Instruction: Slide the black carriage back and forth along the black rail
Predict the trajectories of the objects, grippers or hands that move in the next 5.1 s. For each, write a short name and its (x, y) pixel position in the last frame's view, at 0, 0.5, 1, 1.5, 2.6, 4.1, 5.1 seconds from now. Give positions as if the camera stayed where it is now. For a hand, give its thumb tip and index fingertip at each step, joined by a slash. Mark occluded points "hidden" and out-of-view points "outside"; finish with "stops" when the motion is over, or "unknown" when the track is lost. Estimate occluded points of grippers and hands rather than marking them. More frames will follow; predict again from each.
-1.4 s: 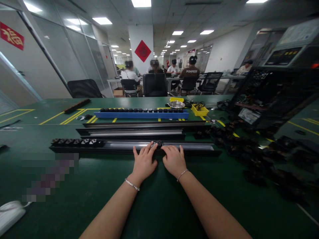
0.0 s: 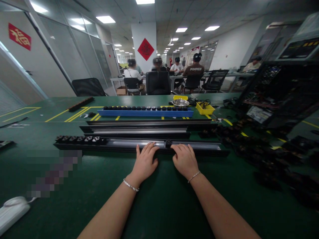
small black carriage block: (168, 143) (172, 143) (176, 144) (179, 144) (189, 144) (205, 145) (215, 145)
right hand: (176, 154)/(170, 148) (180, 153)/(174, 148) (184, 152)/(179, 149) (186, 151)/(182, 149) (187, 145)/(192, 145) (201, 146)/(204, 142) (211, 146)/(214, 142)

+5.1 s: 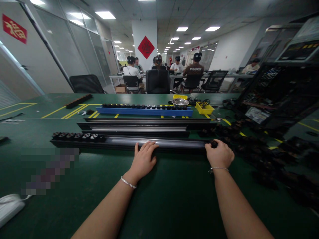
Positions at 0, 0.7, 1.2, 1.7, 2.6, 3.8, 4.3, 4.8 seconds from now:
small black carriage block: (214, 144) (219, 145) (225, 145) (231, 146) hidden hidden hidden hidden
left hand: (154, 157)/(159, 147) (153, 157)/(159, 147) (154, 157)/(159, 147) (154, 157)/(159, 147) (153, 158)/(158, 147) (102, 137)/(93, 136) (101, 137)/(96, 136) (105, 138)/(100, 136)
right hand: (210, 145)/(213, 141) (215, 144)/(219, 141) (220, 145)/(225, 141) (225, 145)/(230, 144) unknown

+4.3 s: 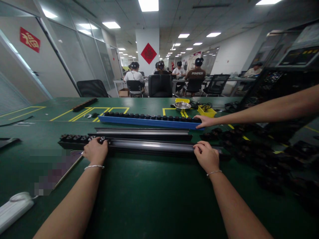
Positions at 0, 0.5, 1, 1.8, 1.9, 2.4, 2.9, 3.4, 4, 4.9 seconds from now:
small black carriage block: (101, 140) (105, 140) (112, 141) (117, 141) (117, 141) (123, 141) (129, 142) (132, 142) (135, 142) (141, 143)
left hand: (106, 139)/(100, 139) (109, 140)/(104, 139) (116, 141)/(111, 139) (121, 141)/(116, 139) (121, 141)/(116, 140) (126, 142)/(121, 140) (133, 142)/(128, 140) (133, 143)/(129, 140) (136, 143)/(133, 140) (140, 145)/(138, 140)

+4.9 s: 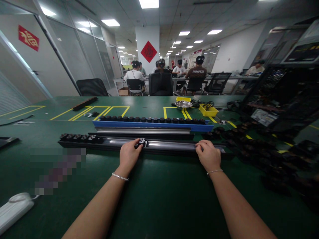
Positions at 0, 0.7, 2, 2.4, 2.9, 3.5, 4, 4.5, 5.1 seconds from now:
small black carriage block: (142, 142) (145, 142) (153, 143) (154, 143) (158, 143) (161, 144) (162, 144) (164, 144) (168, 144)
left hand: (141, 145)/(139, 139) (142, 146)/(141, 139) (148, 153)/(149, 143) (149, 155)/(151, 144) (152, 158)/(155, 147) (153, 160)/(158, 146) stops
right hand: (199, 146)/(196, 146) (199, 146)/(196, 146) (198, 147)/(196, 146) (198, 147)/(196, 146) (198, 147)/(195, 146) (178, 150)/(175, 146) (171, 156)/(165, 148) (172, 155)/(167, 148) (174, 153)/(170, 149)

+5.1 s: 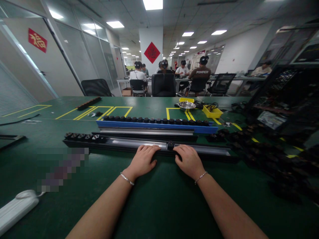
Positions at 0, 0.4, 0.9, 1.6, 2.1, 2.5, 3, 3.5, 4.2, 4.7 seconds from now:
small black carriage block: (170, 145) (173, 146) (177, 146) (183, 146) (185, 147) (187, 147) (190, 147) (194, 147) (200, 146) (203, 146)
right hand: (177, 155)/(173, 150) (178, 154)/(175, 150) (180, 152)/(178, 152) (181, 147)/(186, 154) (183, 147)/(186, 142) (183, 147)/(185, 144) (188, 147)/(191, 144) (192, 147)/(193, 143) (197, 148)/(202, 142) (200, 148)/(204, 143)

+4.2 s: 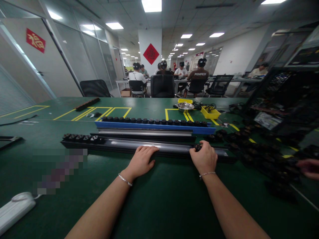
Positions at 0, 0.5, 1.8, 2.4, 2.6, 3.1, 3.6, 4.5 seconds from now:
small black carriage block: (198, 147) (201, 147) (209, 148) (213, 148) (215, 148) (219, 149) (222, 149) (229, 149)
right hand: (195, 149)/(200, 142) (198, 149)/(202, 144) (205, 149)/(211, 145) (208, 148)/(215, 145) (210, 149)/(217, 145) (213, 149)/(220, 146) (216, 149)/(225, 146) (223, 150)/(232, 147)

